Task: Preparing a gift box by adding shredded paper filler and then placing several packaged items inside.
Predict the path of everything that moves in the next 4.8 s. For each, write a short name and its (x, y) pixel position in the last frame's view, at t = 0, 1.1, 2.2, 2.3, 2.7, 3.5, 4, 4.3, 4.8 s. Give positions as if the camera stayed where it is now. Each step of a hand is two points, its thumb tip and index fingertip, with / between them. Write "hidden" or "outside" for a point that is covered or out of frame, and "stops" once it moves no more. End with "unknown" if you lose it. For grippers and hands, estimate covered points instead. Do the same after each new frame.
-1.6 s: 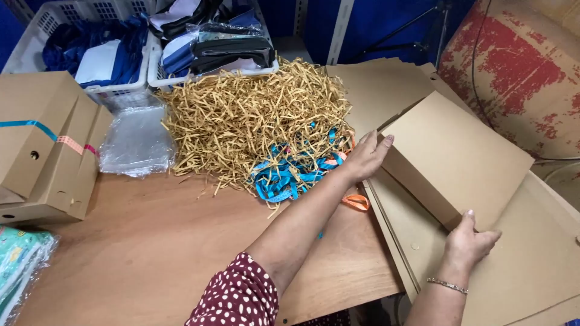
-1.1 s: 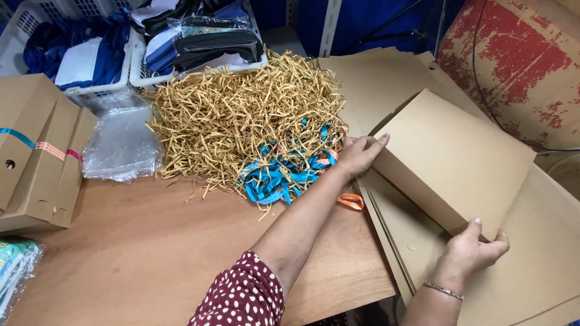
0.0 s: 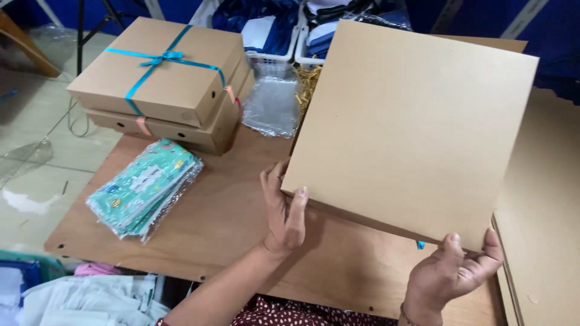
brown cardboard box with hinged lid: (410, 136) (313, 141) (377, 148) (383, 149) (367, 139) (342, 176) (334, 167) (322, 165) (317, 162)
left hand: (299, 192)/(291, 162) (228, 148)/(234, 149) (244, 138)/(245, 135) (213, 123)/(238, 116) (205, 122)/(241, 124) (262, 166)/(247, 152) (263, 114)/(264, 118) (259, 108)/(259, 116) (256, 116)/(250, 122)
right hand: (456, 239)/(489, 234) (325, 223)/(366, 188) (425, 227)/(438, 210) (436, 229)/(438, 221) (455, 187)/(450, 178) (403, 161)/(403, 166) (388, 160)/(410, 145) (366, 171)/(400, 152) (365, 181)/(373, 161)

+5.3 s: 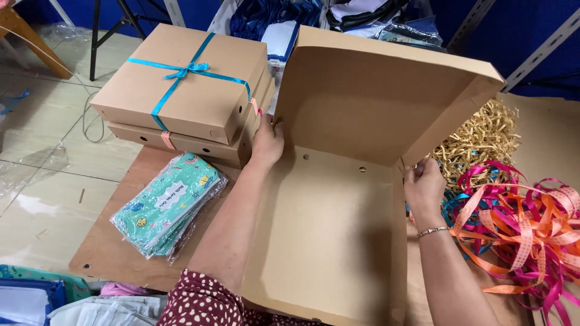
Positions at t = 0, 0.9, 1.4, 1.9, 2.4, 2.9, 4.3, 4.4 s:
tan shredded paper filler: (478, 140) (478, 140) (481, 118) (492, 126) (332, 211) (332, 207) (344, 210) (344, 209)
left hand: (281, 124)/(277, 122) (335, 173)/(322, 160) (406, 186)/(408, 170) (403, 150)/(391, 169) (329, 201)/(342, 207) (352, 204)/(348, 187) (337, 238)/(350, 191) (330, 221)/(338, 207)
right hand: (411, 166)/(418, 168) (449, 147)/(469, 127) (441, 145)/(443, 141) (495, 159)/(493, 179) (455, 148)/(464, 133) (495, 132)/(492, 127) (431, 174)/(434, 152) (435, 170)/(438, 164)

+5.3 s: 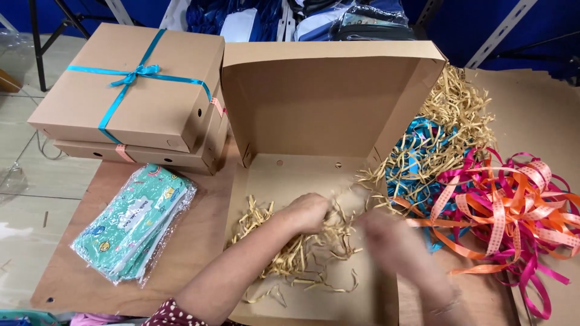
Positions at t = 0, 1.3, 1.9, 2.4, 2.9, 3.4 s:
tan shredded paper filler: (295, 243) (289, 241) (290, 239) (290, 239) (282, 239) (274, 234)
bunch of pink and orange ribbons: (506, 210) (506, 210) (508, 207) (490, 207) (495, 210) (495, 210)
left hand: (316, 223)/(320, 226) (345, 211)/(352, 206) (296, 180)/(297, 190) (302, 216)/(301, 178) (296, 213)/(298, 214) (338, 238)/(396, 204)
right hand: (379, 235)/(357, 226) (333, 249)/(325, 225) (450, 207)/(458, 191) (496, 207)/(511, 172) (381, 217)/(392, 203) (356, 234)/(366, 234)

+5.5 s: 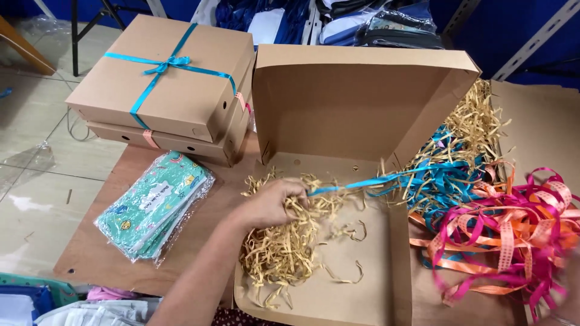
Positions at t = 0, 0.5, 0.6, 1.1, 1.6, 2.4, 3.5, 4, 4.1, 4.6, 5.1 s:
tan shredded paper filler: (285, 235) (284, 236) (290, 235) (298, 232) (310, 234) (327, 238) (309, 240) (311, 246) (314, 247) (316, 241) (316, 239)
bunch of pink and orange ribbons: (507, 235) (523, 237) stops
turquoise ribbon strand: (353, 186) (353, 215) (406, 215) (555, 187) (520, 185) (520, 185) (520, 185) (520, 185) (520, 185) hidden hidden
turquoise ribbon strand: hidden hidden hidden (390, 184) (390, 184) (390, 184) (370, 216) (364, 215) (391, 209) (541, 193) (539, 196)
left hand: (301, 222)/(306, 214) (303, 227)/(313, 226) (291, 230)/(305, 230) (335, 236)/(330, 193) (302, 234)/(329, 212) (336, 224)/(329, 170) (350, 222)/(337, 218) (297, 223)/(306, 227) (291, 223)/(301, 222) (301, 217)/(315, 195) (296, 265)/(317, 212)
right hand: (552, 237)/(551, 223) (375, 218)/(375, 213) (410, 225)/(417, 220) (534, 185)/(543, 176) (426, 249)/(415, 237) (445, 204)/(438, 193) (339, 266)/(334, 257) (397, 220)/(397, 218) (453, 213)/(439, 205) (538, 209)/(533, 204) (388, 201)/(381, 200)

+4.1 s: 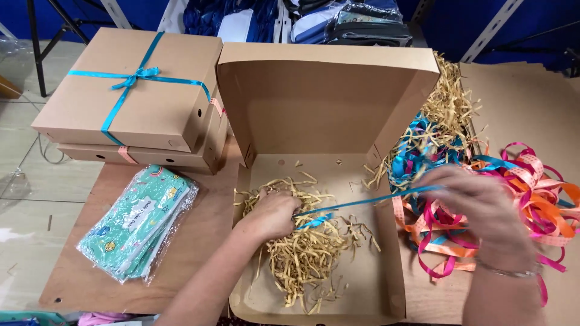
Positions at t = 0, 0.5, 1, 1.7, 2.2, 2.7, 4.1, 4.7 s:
tan shredded paper filler: (304, 245) (305, 239) (305, 237) (319, 219) (313, 220) (330, 201) (316, 225) (322, 227)
turquoise ribbon strand: (372, 200) (513, 169) stops
left hand: (280, 224)/(289, 222) (288, 217)/(301, 194) (288, 264)/(304, 210) (289, 230)/(313, 192) (299, 227)/(306, 199) (301, 202)/(295, 180) (304, 225)/(300, 212) (332, 195)/(325, 172)
right hand: (431, 197)/(418, 191) (513, 184)/(509, 180) (373, 191)/(367, 191) (321, 280)/(311, 282) (326, 233)/(338, 194) (357, 205)/(362, 172) (351, 225)/(339, 200) (440, 122)/(433, 120)

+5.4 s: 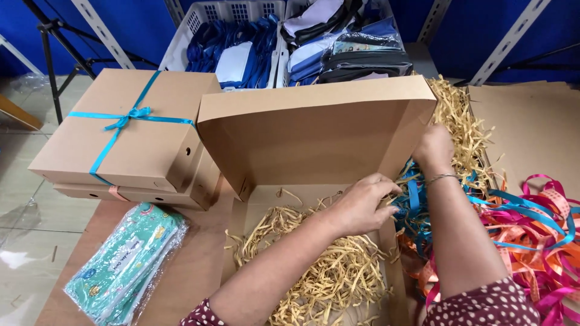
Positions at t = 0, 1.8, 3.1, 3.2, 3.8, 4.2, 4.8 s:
tan shredded paper filler: (322, 263) (322, 263) (333, 271) (331, 268) (330, 262) (326, 268) (328, 270)
left hand: (394, 210)/(400, 192) (438, 172)/(444, 172) (358, 272)/(378, 268) (358, 262)/(376, 264) (326, 235)/(347, 231) (301, 241)/(312, 232) (350, 265)/(335, 214)
right hand: (419, 131)/(423, 129) (472, 218)/(460, 195) (530, 90)/(528, 95) (426, 129)/(445, 110) (559, 71)/(550, 101) (473, 273)/(489, 259) (387, 250)/(368, 222)

